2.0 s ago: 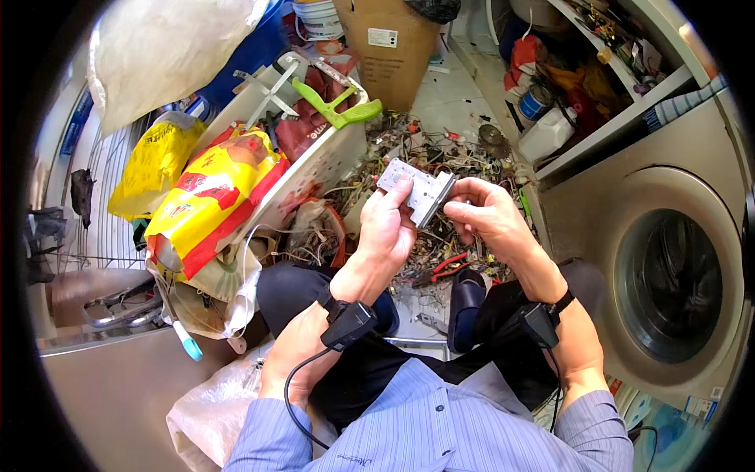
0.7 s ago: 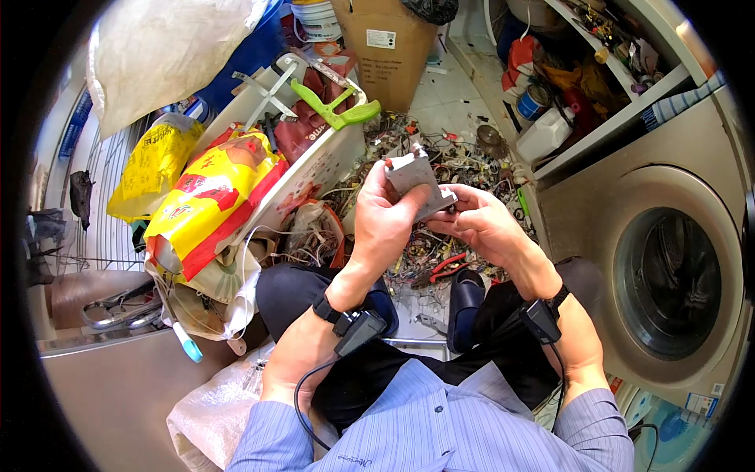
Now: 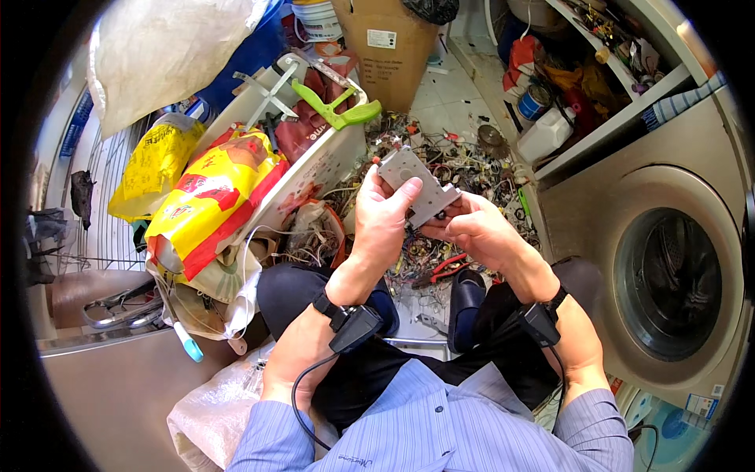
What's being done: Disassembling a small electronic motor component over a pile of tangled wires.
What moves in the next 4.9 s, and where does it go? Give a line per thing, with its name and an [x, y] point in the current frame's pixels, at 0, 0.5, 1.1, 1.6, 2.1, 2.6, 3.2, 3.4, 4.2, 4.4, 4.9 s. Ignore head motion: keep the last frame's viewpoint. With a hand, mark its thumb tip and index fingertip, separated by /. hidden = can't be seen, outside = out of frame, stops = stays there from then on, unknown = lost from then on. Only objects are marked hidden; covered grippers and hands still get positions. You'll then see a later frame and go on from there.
grey metal plate motor component: [419, 186] [423, 186] [423, 186] [429, 196] [434, 207] [436, 211] [437, 215] [429, 205] [436, 211] [434, 211] [427, 213]
left hand: [416, 179]/[408, 164] [421, 181]/[415, 164] [415, 176]/[414, 162] [408, 183]/[427, 182] [420, 203]/[446, 222] [414, 206]/[446, 227] [420, 206]/[444, 216] [420, 199]/[425, 192] [437, 214]/[434, 197] [438, 214]/[434, 198] [425, 210]/[431, 201]
right hand: [448, 233]/[423, 198] [448, 235]/[426, 199] [431, 234]/[415, 214] [442, 211]/[435, 219] [438, 215]/[435, 225] [439, 216]/[438, 229] [440, 227]/[436, 234] [445, 226]/[439, 228] [445, 238]/[446, 249] [443, 240]/[443, 251] [460, 226]/[454, 230]

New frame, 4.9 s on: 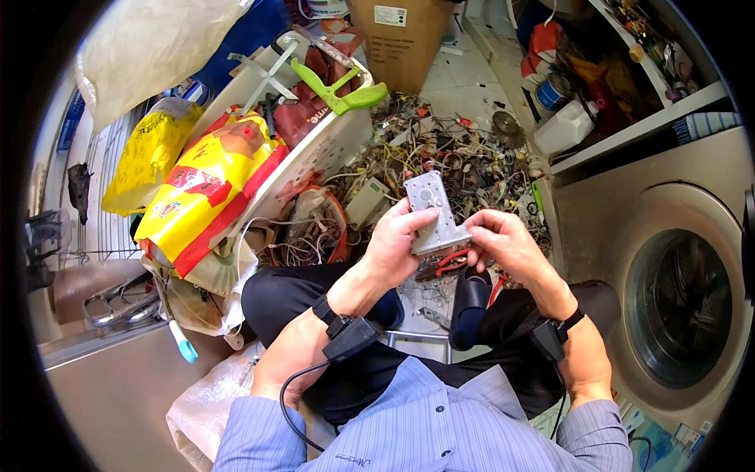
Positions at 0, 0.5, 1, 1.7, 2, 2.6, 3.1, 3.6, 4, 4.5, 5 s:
grey metal plate motor component: [434, 214] [439, 216] [439, 217] [438, 214] [438, 215] [438, 215] [440, 216] [442, 218] [442, 218] [443, 221] [447, 224]
small round black magnet: hidden [479, 221] [462, 228] [463, 227] [462, 226] [462, 230] [465, 223] [465, 225] stops
right hand: [470, 229]/[464, 232] [486, 196]/[463, 205] [482, 205]/[463, 206] [485, 204]/[471, 199] [478, 205]/[464, 208] [474, 201]/[457, 209] [483, 198]/[469, 202] [480, 200]/[463, 206] [482, 200]/[465, 207] [492, 198]/[477, 195] [464, 225]/[462, 208]

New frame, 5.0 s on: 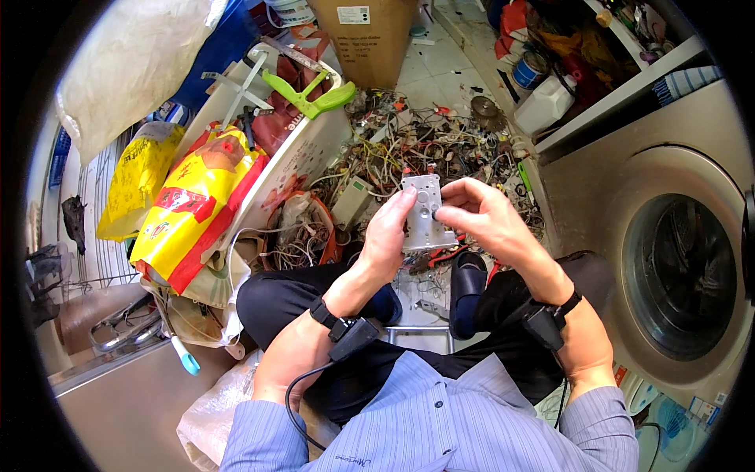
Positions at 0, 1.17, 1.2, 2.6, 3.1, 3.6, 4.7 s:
small round black magnet: [436, 215] [452, 192] [452, 192] [437, 198] [432, 203] [434, 200] hidden
left hand: [408, 190]/[428, 189] [436, 234]/[443, 199] [437, 235]/[444, 200] [427, 219]/[428, 187] [423, 218]/[426, 187] [423, 217]/[427, 184] [415, 203]/[423, 186]
right hand: [440, 212]/[438, 196] [443, 204]/[456, 181] [444, 203]/[457, 181] [439, 218]/[437, 185] [440, 214]/[433, 189] [447, 188]/[439, 185] [434, 199]/[430, 203]

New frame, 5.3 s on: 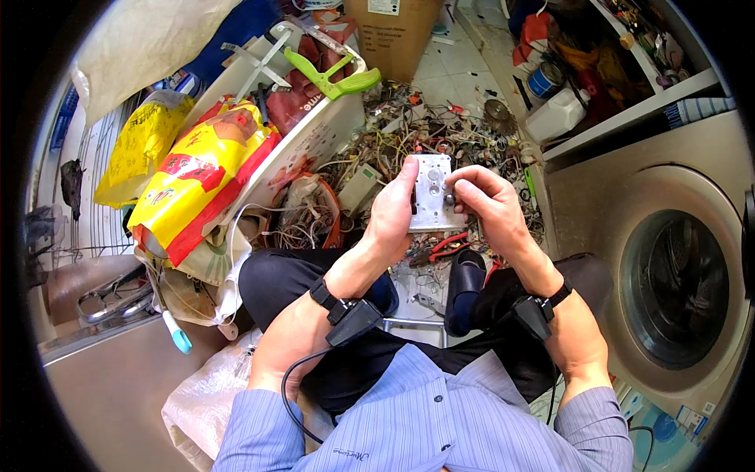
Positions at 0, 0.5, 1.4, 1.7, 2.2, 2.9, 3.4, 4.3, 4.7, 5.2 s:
small round black magnet: [449, 199] [449, 200] [448, 205] [448, 203] [448, 210] [445, 211] [443, 213] [443, 211] [434, 214] [429, 213]
right hand: [459, 184]/[449, 183] [458, 187]/[447, 184] [455, 187]/[447, 187] [456, 190]/[448, 192] [453, 194]/[449, 204] [450, 198]/[450, 204] [446, 204]/[445, 203] [452, 203]/[448, 195] [437, 210]/[446, 203] [440, 200]/[448, 201]

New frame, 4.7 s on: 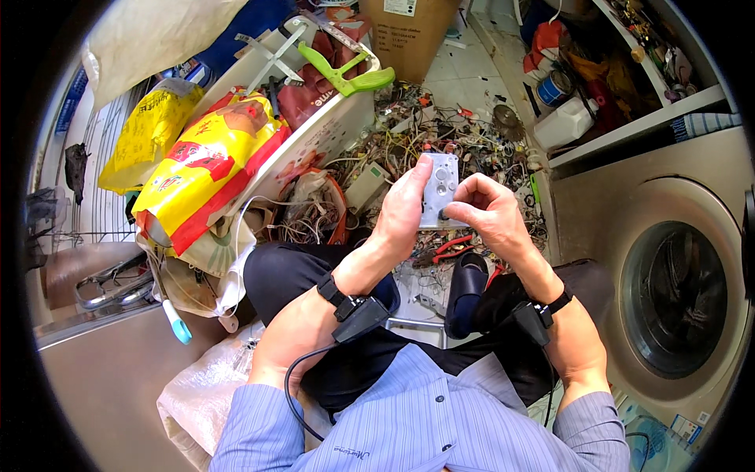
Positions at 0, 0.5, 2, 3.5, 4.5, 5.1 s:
grey metal plate motor component: [441, 190] [443, 191] [441, 190] [442, 189] [444, 189] [430, 163]
small round black magnet: [444, 214] [439, 212] [438, 211] [443, 217] [447, 214] [437, 195]
left hand: [420, 157]/[447, 170] [422, 157]/[449, 173] [417, 157]/[448, 168] [419, 156]/[450, 168] [420, 156]/[450, 167] [406, 138]/[430, 144]
right hand: [447, 209]/[455, 203] [450, 200]/[457, 202] [449, 197]/[458, 196] [456, 210]/[454, 204] [453, 206]/[457, 201] [474, 175]/[444, 197]

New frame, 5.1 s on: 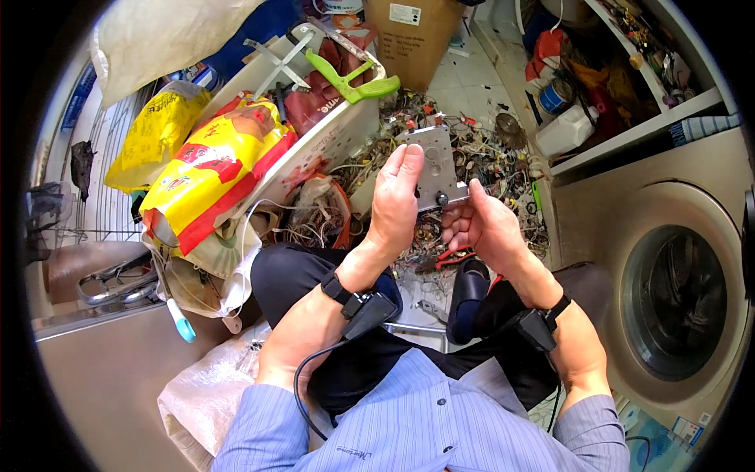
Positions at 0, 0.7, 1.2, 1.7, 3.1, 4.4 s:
grey metal plate motor component: [434, 169] [434, 169] [437, 173] [437, 174] [440, 178] [433, 187]
left hand: [412, 144]/[435, 150] [414, 150]/[434, 155] [410, 152]/[437, 155] [409, 151]/[438, 157] [408, 152]/[444, 158] [397, 154]/[432, 155]
right hand: [477, 181]/[448, 202] [443, 203]/[441, 208] [435, 210]/[440, 202] [430, 220]/[442, 201] [431, 210]/[423, 233] [441, 214]/[447, 199]

